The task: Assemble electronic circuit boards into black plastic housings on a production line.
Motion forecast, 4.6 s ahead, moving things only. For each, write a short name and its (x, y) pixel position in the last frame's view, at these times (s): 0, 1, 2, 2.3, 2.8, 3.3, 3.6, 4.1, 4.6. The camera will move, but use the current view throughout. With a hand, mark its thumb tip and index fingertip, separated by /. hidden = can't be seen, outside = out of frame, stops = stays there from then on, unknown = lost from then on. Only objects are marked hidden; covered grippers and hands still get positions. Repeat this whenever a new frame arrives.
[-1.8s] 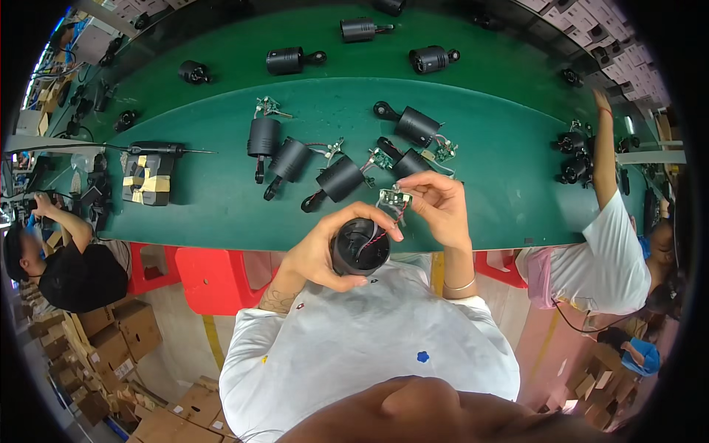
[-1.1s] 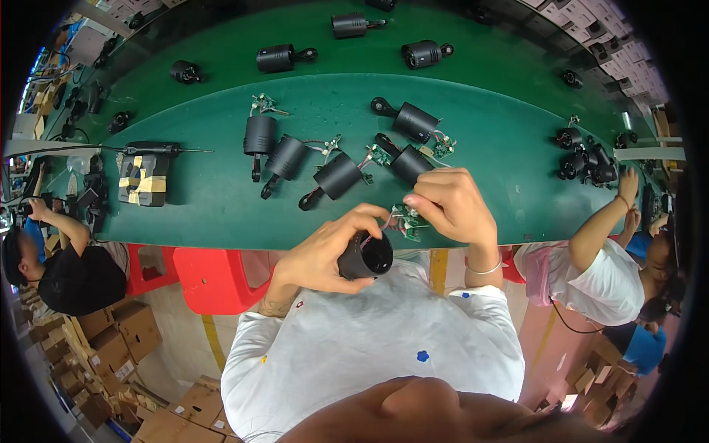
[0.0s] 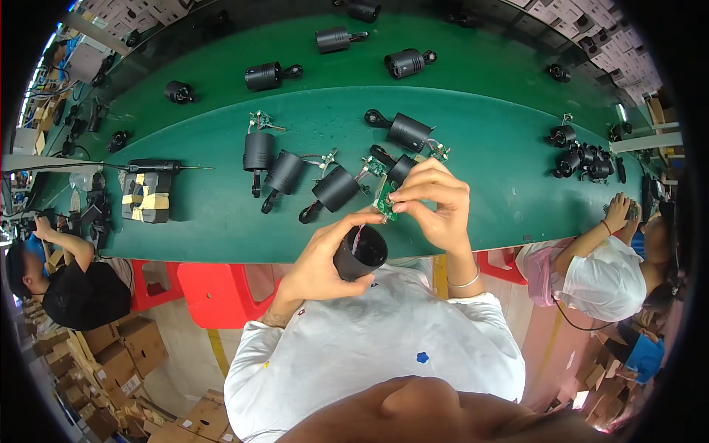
black cylindrical plastic housing: (360, 253) (355, 256) (360, 239) (365, 231) (360, 225) (358, 229) (357, 222) (353, 223) (353, 213)
green wired circuit board: (388, 202) (395, 234) (389, 193) (378, 210) (362, 223) (355, 226) (352, 218) (351, 219) (352, 209)
left hand: (368, 279)/(380, 224) (358, 285)/(367, 226) (376, 269)/(363, 202) (384, 246)/(370, 180) (377, 218)/(339, 183) (370, 212)/(354, 193) (367, 210)/(354, 188) (370, 210)/(335, 192) (366, 205)/(335, 177)
right hand: (392, 209)/(392, 200) (393, 226)/(410, 223) (394, 200)/(396, 194) (382, 223)/(379, 218) (376, 237)/(362, 234) (366, 238)/(354, 236) (359, 230)/(353, 223) (353, 235)/(351, 201) (351, 224)/(349, 191)

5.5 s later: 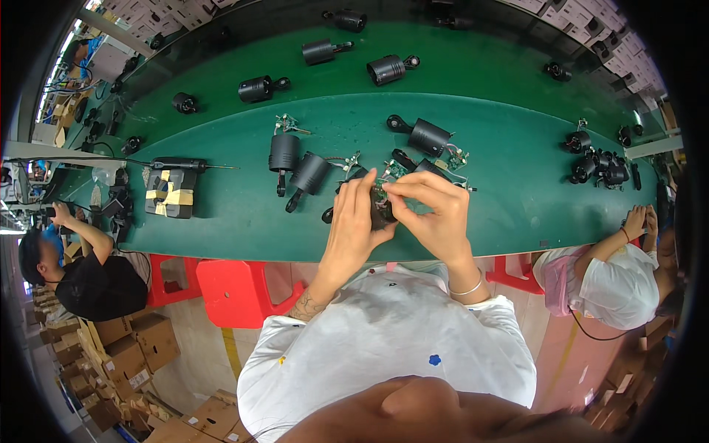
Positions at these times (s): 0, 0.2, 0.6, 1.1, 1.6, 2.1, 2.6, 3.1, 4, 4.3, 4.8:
black cylindrical plastic housing: (380, 208) (383, 208) (378, 199) (369, 217) (366, 221) (368, 222) (369, 220) (375, 224) (376, 216) (378, 220) (429, 95)
green wired circuit board: (380, 202) (378, 203) (375, 207) (370, 212) (366, 217) (371, 219) (367, 221) (377, 215) (380, 208) (382, 209) hidden
left hand: (392, 222)/(379, 174) (389, 223)/(378, 173) (387, 222)/(377, 175) (391, 215)/(368, 188) (390, 219)/(360, 193) (382, 217)/(359, 201) (383, 209)/(357, 197) (388, 206)/(372, 199) (382, 221)/(380, 189) (380, 223)/(379, 193) (395, 207)/(371, 165)
right hand: (393, 202)/(391, 189) (386, 205)/(383, 189) (383, 220)/(377, 211) (381, 216)/(382, 207) (363, 229)/(368, 221) (361, 233)/(368, 228) (364, 231)/(374, 225) (366, 228)/(380, 187) (372, 215)/(380, 181) (371, 217)/(379, 183) (424, 99)/(448, 74)

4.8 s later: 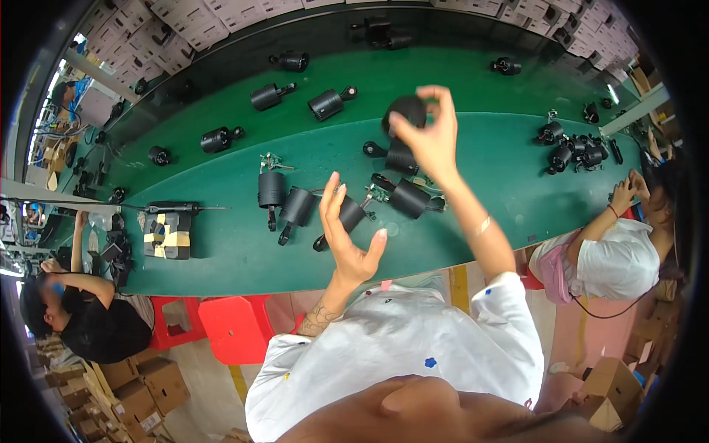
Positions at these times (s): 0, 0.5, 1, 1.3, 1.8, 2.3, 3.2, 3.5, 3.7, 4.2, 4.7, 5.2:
black cylindrical plastic housing: (404, 116) (428, 88) (421, 88) stops
black cylindrical plastic housing: (402, 156) (402, 156) (426, 150) (418, 249) (368, 266) (342, 283) (345, 311) (361, 305) (336, 319) (293, 298) (342, 271) (347, 256)
green wired circuit board: (436, 172) (436, 172) (425, 190) (417, 202) (402, 226) (411, 219) (409, 205) (412, 204) (416, 192) (402, 228) (384, 225) (376, 237)
left hand: (381, 225)/(355, 189) (372, 244)/(361, 222) (364, 237)/(352, 217) (327, 240)/(346, 203) (373, 299)/(368, 221) (389, 294)/(384, 213) (394, 295)/(395, 250) (397, 289)/(403, 247) (388, 293)/(396, 246) (330, 295)/(386, 247) (364, 302)/(377, 239) (384, 275)/(370, 232)
right hand: (399, 121)/(419, 95) (419, 92)/(435, 76) (417, 166)/(423, 138) (415, 263)/(394, 217) (413, 230)/(402, 208) (418, 221)/(424, 216) (407, 194)/(417, 206) (405, 191)/(412, 206) (413, 174)/(404, 181) (401, 228)/(401, 218) (384, 232)/(393, 225) (376, 250)/(382, 244)

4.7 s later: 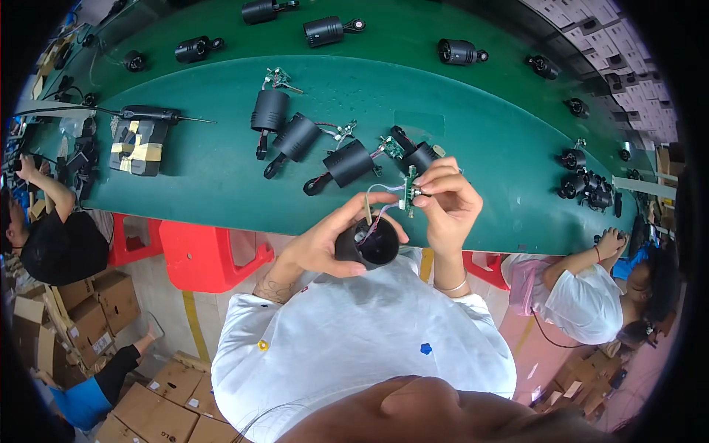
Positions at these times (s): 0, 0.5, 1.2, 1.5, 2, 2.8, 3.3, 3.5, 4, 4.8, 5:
black cylindrical plastic housing: (368, 244) (373, 224) (390, 230) (388, 238) (388, 210) (398, 210) (391, 214) (389, 216) (394, 216) (387, 212) (383, 209)
green wired circuit board: (410, 190) (399, 202) (439, 186) (414, 197) (399, 206) (420, 203) (409, 213) (408, 214) (417, 196) (387, 203) (380, 201)
left hand: (369, 273)/(394, 202) (389, 243)/(389, 192) (382, 271)/(393, 191) (395, 272)/(403, 207) (409, 223)/(404, 176) (421, 231)/(413, 188) (398, 228)/(403, 189) (389, 230)/(399, 186) (427, 236)/(397, 167) (402, 213)/(404, 180) (394, 211)/(399, 181)
right hand: (407, 198)/(421, 194) (395, 216)/(407, 213) (436, 193)/(448, 191) (416, 207)/(423, 208) (405, 217)/(406, 221) (420, 211)/(430, 219) (414, 219)/(421, 227) (409, 220)/(418, 226) (415, 207)/(426, 206) (400, 218)/(392, 218) (393, 219)/(383, 220)

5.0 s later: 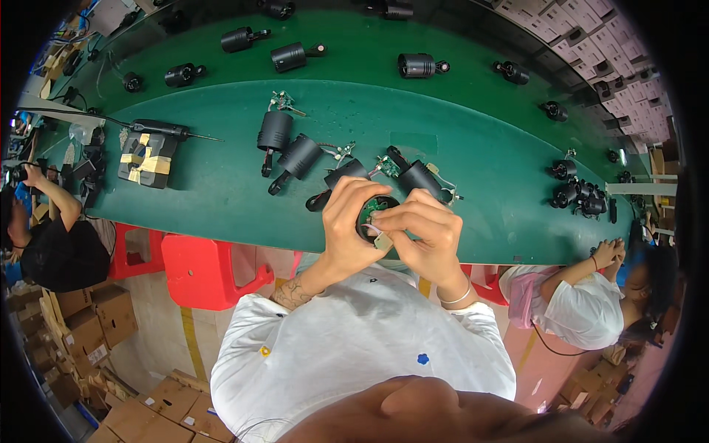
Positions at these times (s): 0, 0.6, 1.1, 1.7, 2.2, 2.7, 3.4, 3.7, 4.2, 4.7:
black cylindrical plastic housing: (378, 219) (373, 216) (385, 207) (390, 194) (396, 198) (398, 202) (400, 209) (396, 209) (385, 217) (362, 231)
green wired circuit board: (374, 212) (369, 207) hidden hidden hidden hidden hidden hidden hidden (361, 228)
left hand: (388, 222)/(391, 193) (388, 219)/(383, 189) (388, 206)/(386, 184) (383, 206)/(379, 187) (391, 204)/(375, 166) (393, 204)/(372, 165) (399, 213)/(378, 170) (400, 209)/(375, 165) (380, 233)/(375, 170) (381, 243)/(379, 182)
right hand: (387, 228)/(377, 228) (386, 225)/(377, 220) (384, 209)/(379, 207) (395, 197)/(382, 191) (386, 184)/(390, 153) (393, 200)/(388, 173) (398, 207)/(392, 179) (387, 210)/(384, 176) (378, 225)/(373, 192) (368, 250)/(358, 211)

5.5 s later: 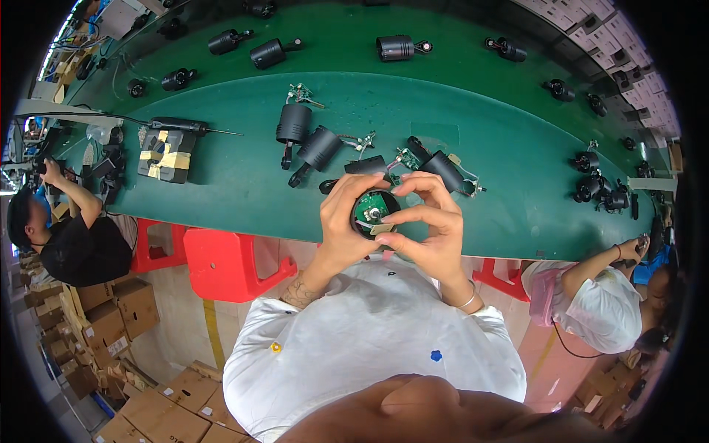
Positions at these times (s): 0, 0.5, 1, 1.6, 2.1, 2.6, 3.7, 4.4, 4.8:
black cylindrical plastic housing: (374, 214) (380, 223) (391, 229) (387, 211) (390, 205) (397, 210) (386, 210) stops
green wired circuit board: (372, 209) (379, 219) (389, 224) (386, 208) (388, 203) (396, 213) (388, 212) (388, 205) (387, 200)
left hand: (403, 225)/(381, 178) (404, 238)/(376, 166) (406, 233)/(379, 157) (404, 226)/(369, 147) (405, 212)/(374, 146) (406, 229)/(382, 155) (401, 219)/(391, 185) (395, 206)/(382, 179) (396, 207)/(386, 182)
right hand: (378, 241)/(386, 225) (392, 234)/(394, 211) (392, 235)/(382, 213) (396, 233)/(400, 212) (400, 228)/(399, 210) (396, 204)/(400, 192) (382, 215)/(387, 212) (372, 210)/(383, 191) (372, 209)/(392, 165)

